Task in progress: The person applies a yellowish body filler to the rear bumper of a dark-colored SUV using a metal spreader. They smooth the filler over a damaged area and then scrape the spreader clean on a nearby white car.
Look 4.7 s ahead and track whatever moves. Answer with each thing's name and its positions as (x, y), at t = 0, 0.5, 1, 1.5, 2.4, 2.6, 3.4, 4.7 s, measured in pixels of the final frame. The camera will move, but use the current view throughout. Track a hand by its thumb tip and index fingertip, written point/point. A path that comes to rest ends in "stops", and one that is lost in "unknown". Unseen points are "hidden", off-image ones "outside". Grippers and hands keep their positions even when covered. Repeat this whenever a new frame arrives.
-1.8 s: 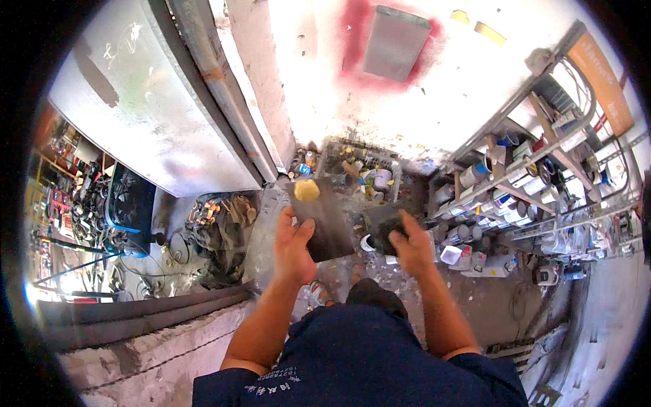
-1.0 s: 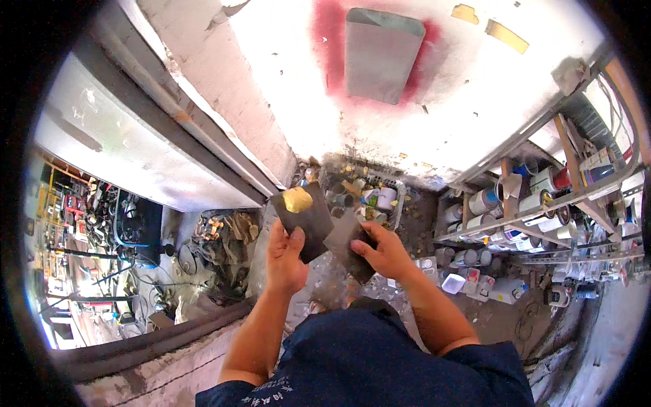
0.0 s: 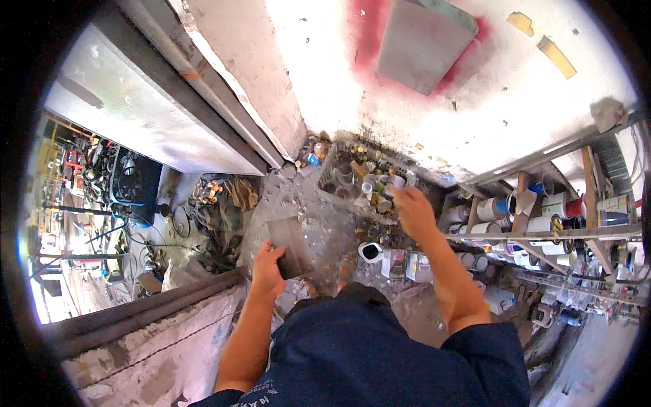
dark rectangular metal spreader: (290, 246) (311, 230) (308, 209) (330, 204) (291, 252) (253, 269) (209, 371) outside
smudged gray metal spreader: (375, 195) (369, 215) (363, 235) (367, 229) (317, 234) (271, 265) (240, 369) outside
left hand: (284, 248)/(284, 236) (307, 233)/(303, 218) (305, 213)/(301, 196) (322, 210)/(318, 195) (291, 255)/(282, 241) (262, 274)/(250, 264) (214, 374)/(201, 362) outside
right hand: (399, 204)/(394, 189) (349, 245)/(329, 230) (365, 229)/(360, 222) (376, 217)/(385, 216) (317, 245)/(316, 223) (291, 275)/(273, 268) (228, 368)/(233, 358) outside/(238, 406)

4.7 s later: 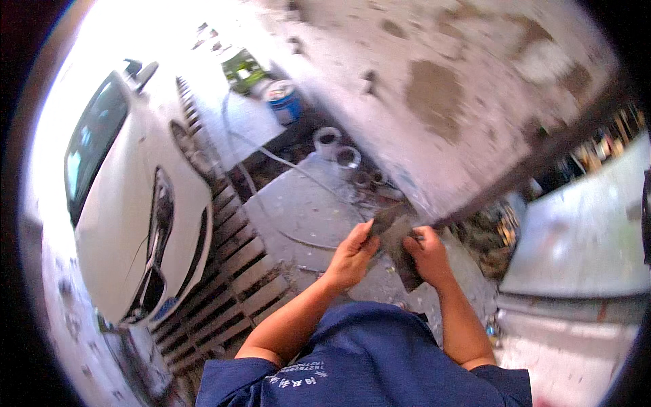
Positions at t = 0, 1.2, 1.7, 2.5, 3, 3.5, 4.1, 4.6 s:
dark rectangular metal spreader: (384, 223) (196, 108) (180, 95) (184, 72) (183, 57) (179, 55) (180, 44) (180, 40)
smudged gray metal spreader: (403, 254) (224, 125) (197, 97) (192, 66) (195, 45) (182, 46) (182, 41) (186, 34)
left hand: (376, 242)/(383, 225) (200, 114)/(196, 109) (179, 99)/(180, 96) (183, 74)/(184, 71) (179, 58)/(181, 57) (176, 54)/(182, 52) (176, 43)/(181, 44) (180, 39)/(176, 42)
right hand: (407, 241)/(413, 233) (225, 115)/(219, 117) (197, 90)/(195, 93) (191, 62)/(189, 64) (194, 44)/(191, 46) (182, 45)/(181, 46) (181, 40)/(180, 42) (184, 33)/(184, 35)

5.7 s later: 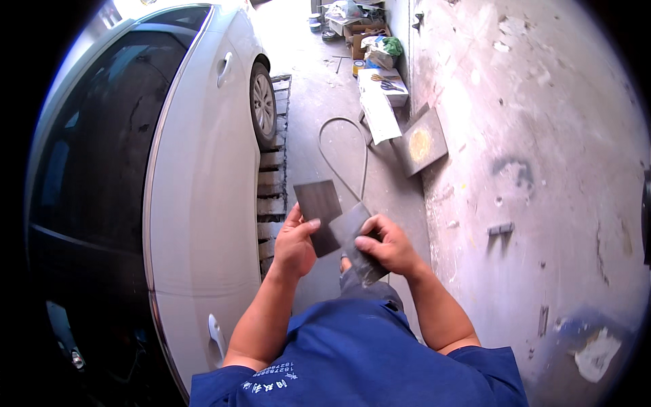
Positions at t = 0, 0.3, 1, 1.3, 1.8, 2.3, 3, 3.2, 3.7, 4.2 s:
dark rectangular metal spreader: (320, 216) (321, 136) (300, 54) (308, 33) (314, 13) outside outside outside outside outside
smudged gray metal spreader: (360, 242) (347, 146) (318, 35) (339, 14) (316, 0) outside outside outside outside outside
left hand: (317, 223)/(317, 194) (318, 151)/(327, 120) (300, 53)/(302, 53) (307, 30)/(306, 33) (312, 10)/(311, 12) outside outside outside outside outside
right hand: (359, 239)/(363, 234) (343, 142)/(348, 141) (315, 31)/(317, 32) (340, 12)/(340, 12) (319, 1)/(321, 3) outside outside outside outside outside

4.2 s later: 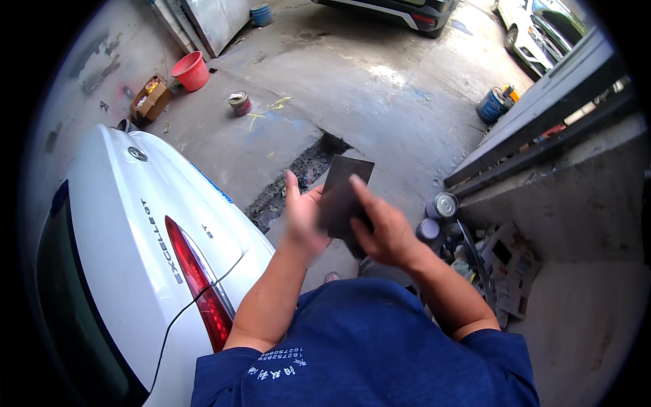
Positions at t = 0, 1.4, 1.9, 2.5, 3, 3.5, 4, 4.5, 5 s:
dark rectangular metal spreader: (345, 188) (279, 43) (279, 4) (259, 3) (236, 10) (246, 7) (237, 1) (223, 4) (219, 5)
smudged gray metal spreader: (346, 217) (311, 22) (300, 10) (292, 1) outside outside outside outside outside
left hand: (286, 173)/(347, 177) (273, 39)/(277, 38) (276, 2)/(272, 2) (258, 1)/(255, 3) (234, 7)/(235, 9) (250, 1)/(250, 1) outside outside/(229, 1) (225, 1)/(226, 4)
right hand: (359, 226)/(355, 181) (313, 24)/(313, 11) (312, 19)/(305, 16) outside/(292, 2) outside outside outside outside outside

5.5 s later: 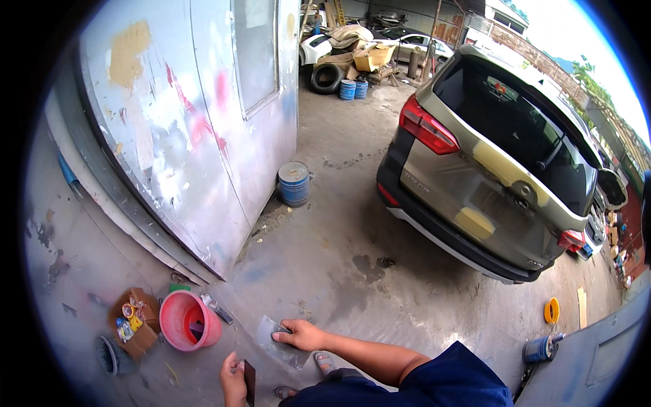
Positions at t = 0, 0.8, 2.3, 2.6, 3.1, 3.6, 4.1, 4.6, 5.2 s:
dark rectangular metal spreader: (249, 383) (157, 405) hidden hidden hidden hidden hidden hidden hidden
smudged gray metal spreader: (282, 342) (153, 382) (100, 393) hidden hidden hidden hidden hidden hidden
left hand: (237, 360)/(238, 359) (154, 404)/(149, 399) unknown
right hand: (275, 334)/(284, 335) (155, 385)/(149, 375) (98, 394)/(96, 392) unknown

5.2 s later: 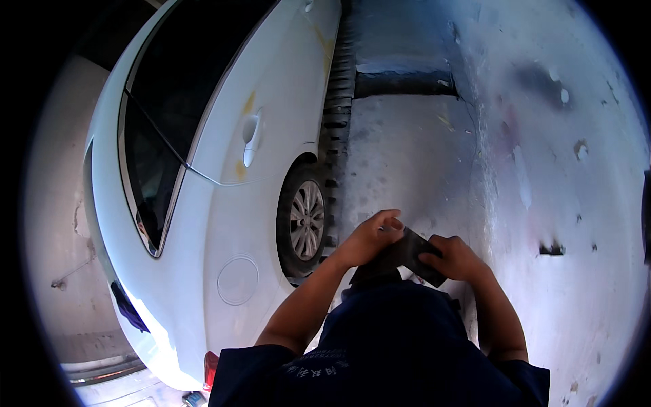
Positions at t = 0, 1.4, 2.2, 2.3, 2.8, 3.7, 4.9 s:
dark rectangular metal spreader: (378, 265) (403, 54) (409, 42) (405, 37) (412, 65) (402, 90) (397, 94)
smudged gray metal spreader: (421, 256) (411, 46) (416, 41) (410, 37) (415, 64) (404, 90) (401, 94)
left hand: (397, 228)/(398, 225) (393, 43)/(392, 41) (404, 46)/(406, 53) (403, 42)/(411, 50) (384, 67)/(383, 71) (337, 67)/(332, 71) (317, 47)/(316, 39)
right hand: (425, 258)/(434, 253) (406, 51)/(410, 60) (414, 40)/(411, 45) (408, 36)/(407, 41) (414, 63)/(414, 69) (404, 87)/(402, 93) (400, 91)/(398, 97)

